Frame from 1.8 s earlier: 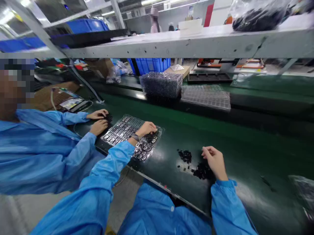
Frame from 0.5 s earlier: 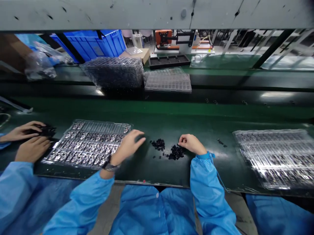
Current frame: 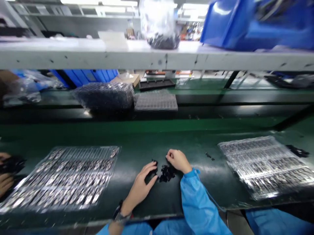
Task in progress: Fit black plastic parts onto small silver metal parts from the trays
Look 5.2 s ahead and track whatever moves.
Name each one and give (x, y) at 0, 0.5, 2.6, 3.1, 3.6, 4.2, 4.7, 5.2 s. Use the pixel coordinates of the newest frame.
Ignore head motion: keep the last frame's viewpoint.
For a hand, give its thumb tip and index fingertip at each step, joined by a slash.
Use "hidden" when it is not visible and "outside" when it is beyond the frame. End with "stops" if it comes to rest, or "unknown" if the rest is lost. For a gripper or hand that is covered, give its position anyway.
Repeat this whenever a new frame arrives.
small silver metal part: (155, 163) hidden (184, 117) (176, 118) (155, 142) (157, 146) stops
right hand: (167, 157)/(167, 160) (161, 163)/(161, 160) unknown

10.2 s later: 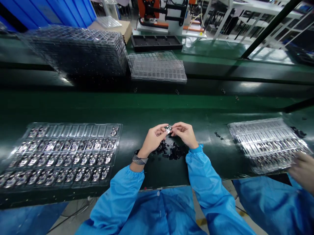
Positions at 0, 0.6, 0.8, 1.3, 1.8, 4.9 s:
small silver metal part: (168, 129) (170, 131) (169, 131) (165, 132) (104, 138) hidden
left hand: (169, 132)/(169, 125) (169, 134)/(172, 128) (168, 133)/(170, 126) (163, 136)/(163, 127) (107, 132)/(103, 136) unknown

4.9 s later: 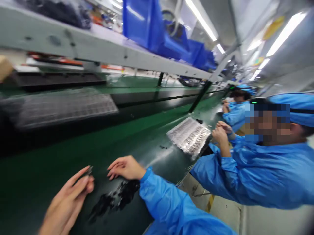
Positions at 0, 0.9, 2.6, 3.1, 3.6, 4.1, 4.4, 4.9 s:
small silver metal part: hidden (99, 173) (101, 172) (106, 173) (109, 172) (110, 173) (109, 174) (109, 175)

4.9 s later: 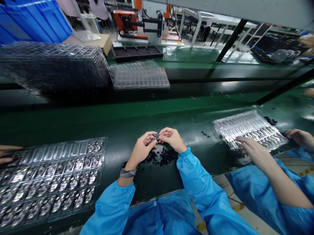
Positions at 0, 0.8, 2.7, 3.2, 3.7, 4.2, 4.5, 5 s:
left hand: (159, 140)/(157, 134) (159, 137)/(154, 134) (153, 133)/(151, 132) (155, 138)/(156, 132) (156, 137)/(156, 131) (156, 138)/(156, 132) stops

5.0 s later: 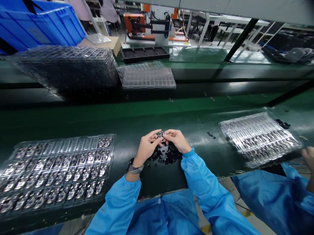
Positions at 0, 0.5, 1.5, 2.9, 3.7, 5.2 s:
small silver metal part: (160, 134) (161, 134) (104, 150) hidden hidden hidden
small silver metal part: hidden hidden hidden hidden (111, 130) (148, 112)
small black plastic part: (162, 133) (163, 133) (106, 146) hidden hidden hidden
left hand: (163, 138)/(162, 131) (164, 138)/(163, 131) (106, 152)/(106, 147) (95, 140)/(93, 142) (116, 130)/(113, 131) (150, 122)/(149, 113)
right hand: (163, 135)/(163, 137) (164, 134)/(163, 138) (163, 136)/(165, 140) (162, 138)/(162, 141) (159, 150)/(157, 148) (161, 138)/(161, 137)

